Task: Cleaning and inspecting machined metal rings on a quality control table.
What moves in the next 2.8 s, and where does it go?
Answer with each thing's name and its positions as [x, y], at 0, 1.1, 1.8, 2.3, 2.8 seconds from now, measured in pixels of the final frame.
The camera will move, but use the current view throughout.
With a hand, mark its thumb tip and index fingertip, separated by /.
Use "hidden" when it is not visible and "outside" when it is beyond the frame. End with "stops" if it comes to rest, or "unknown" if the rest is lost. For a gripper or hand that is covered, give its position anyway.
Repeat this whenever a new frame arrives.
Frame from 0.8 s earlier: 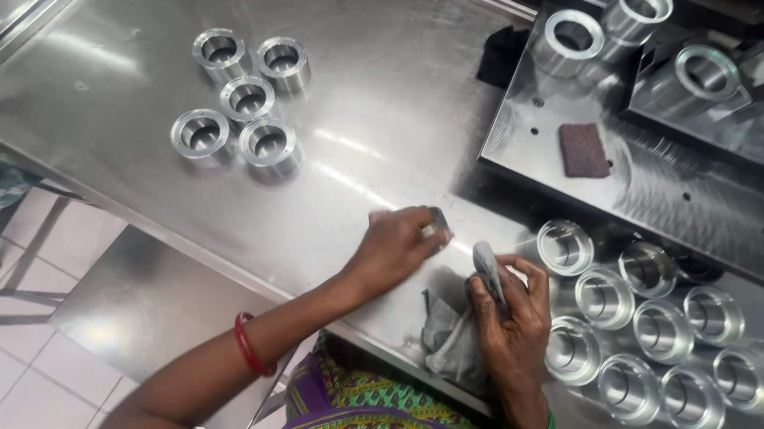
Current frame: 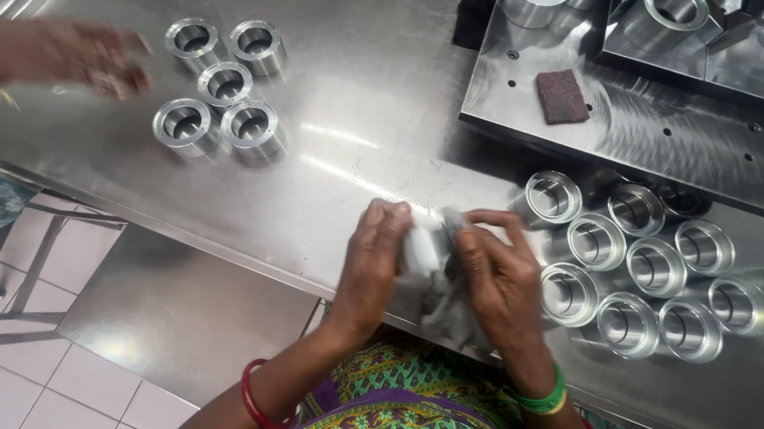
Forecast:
machined metal ring: [421, 247] [383, 191] hidden hidden hidden
grey cleaning cloth: [451, 300] [450, 275] [452, 285] [476, 279] outside
left hand: [402, 213]/[419, 230] [408, 204]/[386, 166] unknown
right hand: [464, 240]/[460, 233] [482, 233]/[482, 242] [440, 260]/[454, 262] [448, 281]/[459, 272] outside

